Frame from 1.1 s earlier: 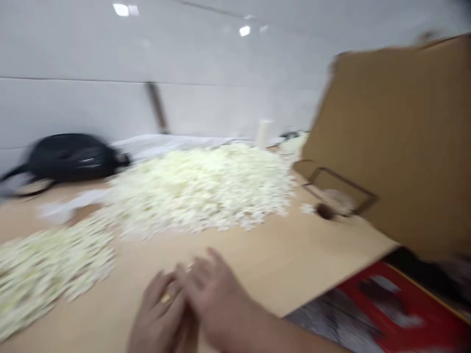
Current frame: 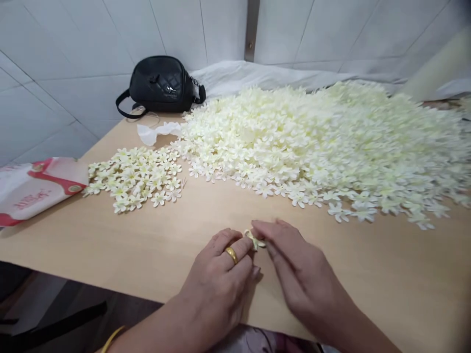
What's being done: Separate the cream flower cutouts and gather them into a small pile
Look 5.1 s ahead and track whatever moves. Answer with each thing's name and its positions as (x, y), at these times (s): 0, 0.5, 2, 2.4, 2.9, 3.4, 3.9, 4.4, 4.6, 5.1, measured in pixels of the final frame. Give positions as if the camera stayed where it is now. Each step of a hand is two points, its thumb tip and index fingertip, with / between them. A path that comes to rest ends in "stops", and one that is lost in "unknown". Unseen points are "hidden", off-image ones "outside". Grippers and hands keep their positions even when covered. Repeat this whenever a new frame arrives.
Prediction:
cream flower cutout: (255, 239) (250, 239) (257, 176) (256, 176) (247, 178) (261, 176) (254, 174) (257, 178) (245, 174) (254, 178)
left hand: (255, 266)/(263, 267) (243, 256)/(254, 244) (255, 177)/(258, 174) (258, 177)/(260, 182) (253, 181)/(255, 181) (263, 185)/(270, 183) (260, 177)/(253, 181) (259, 180)/(251, 183) (252, 178)/(246, 179) (261, 185)/(251, 184)
right hand: (275, 246)/(252, 225) (261, 243)/(260, 246) (262, 181)/(254, 186) (261, 181)/(259, 182) (264, 196)/(248, 192) (270, 182)/(262, 181) (267, 176)/(257, 175) (266, 175)/(260, 186) (259, 185)/(247, 188) (260, 184)/(254, 177)

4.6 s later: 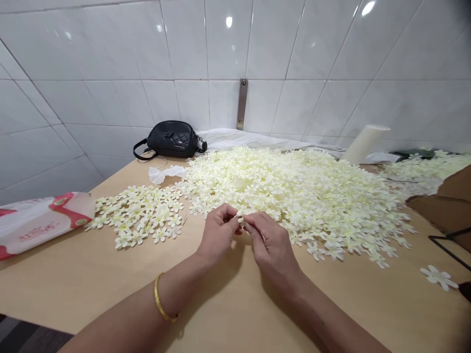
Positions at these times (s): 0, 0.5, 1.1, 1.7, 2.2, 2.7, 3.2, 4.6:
cream flower cutout: (240, 217) (246, 220) (251, 216) (244, 218) (256, 220) (245, 215) (248, 219) (248, 219)
left hand: (245, 219)/(240, 221) (252, 226)/(244, 224) (249, 215)/(254, 225) (246, 225)/(242, 214) (253, 220)/(253, 218) (251, 220)/(248, 216) (246, 215)/(243, 217) (248, 215)/(250, 225)
right hand: (250, 225)/(241, 228) (251, 225)/(246, 219) (255, 224)/(252, 230) (248, 226)/(242, 217) (263, 213)/(270, 233) (251, 218)/(248, 223) (255, 216)/(252, 223) (255, 225)/(247, 219)

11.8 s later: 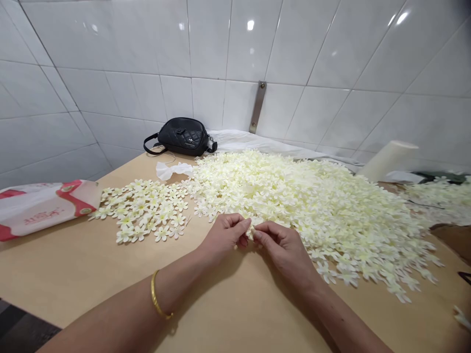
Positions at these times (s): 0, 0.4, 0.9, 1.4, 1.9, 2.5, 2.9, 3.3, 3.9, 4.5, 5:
cream flower cutout: (250, 231) (255, 231) (255, 226) (259, 234) (256, 234) (258, 235) (259, 232) (259, 231) (253, 222) (253, 200) (248, 208)
left hand: (254, 219)/(248, 237) (257, 225)/(250, 234) (251, 223)/(244, 227) (259, 229)/(259, 231) (259, 229)/(253, 235) (263, 236)/(257, 238) (263, 235)/(258, 239) (264, 238)/(261, 241) (256, 215)/(246, 222) (258, 194)/(250, 200) (249, 201)/(247, 208)
right hand: (258, 232)/(252, 241) (262, 232)/(261, 242) (268, 228)/(268, 238) (269, 231)/(266, 238) (262, 231)/(262, 242) (262, 230)/(262, 241) (262, 229)/(262, 240) (261, 229)/(260, 240) (290, 210)/(288, 221) (289, 181)/(281, 184) (256, 195)/(249, 199)

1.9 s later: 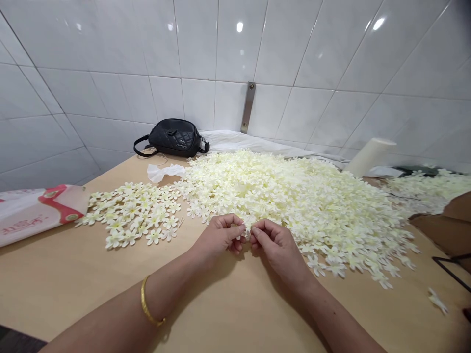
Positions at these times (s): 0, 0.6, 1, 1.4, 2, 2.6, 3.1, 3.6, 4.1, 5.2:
cream flower cutout: (247, 232) (250, 233) (251, 230) (251, 229) (244, 220) (244, 199) (239, 207) hidden hidden hidden
left hand: (250, 227)/(245, 234) (254, 234)/(249, 236) (254, 233)/(250, 237) (255, 235)/(252, 239) (246, 213)/(238, 221) (249, 193)/(241, 199) (240, 200)/(239, 207) (233, 208)/(234, 215) (232, 214)/(235, 221) (237, 208)/(231, 214)
right hand: (253, 229)/(254, 240) (253, 228)/(254, 239) (253, 227)/(254, 238) (253, 227)/(252, 238) (280, 207)/(278, 218) (278, 179)/(271, 182) (246, 193)/(240, 198) (246, 167)/(242, 169) (247, 184)/(243, 186) (242, 186)/(241, 189)

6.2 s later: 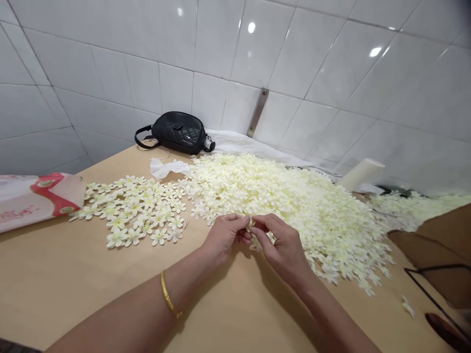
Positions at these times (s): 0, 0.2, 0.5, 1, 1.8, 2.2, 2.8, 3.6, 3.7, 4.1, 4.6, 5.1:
cream flower cutout: (250, 225) (254, 229) (257, 230) (263, 232) (258, 236) (260, 233) (256, 228) hidden hidden hidden (253, 231) (260, 233)
left hand: (253, 218)/(250, 225) (254, 220)/(255, 231) (255, 219)/(257, 232) (261, 233)/(257, 231) (261, 226)/(258, 235) (262, 226)/(258, 234) (256, 219)/(249, 227) (254, 217)/(250, 227) (254, 219)/(250, 224) (251, 221)/(246, 214) (258, 226)/(251, 219) (265, 233)/(258, 220)
right hand: (258, 228)/(250, 226) (266, 235)/(255, 235) (270, 242)/(260, 244) (269, 231)/(267, 239) (267, 231)/(262, 237) (266, 229)/(263, 239) (282, 217)/(274, 219) (275, 200)/(274, 210) (278, 190)/(278, 201) (264, 184)/(264, 196) (264, 234)/(256, 236) (270, 243)/(260, 245)

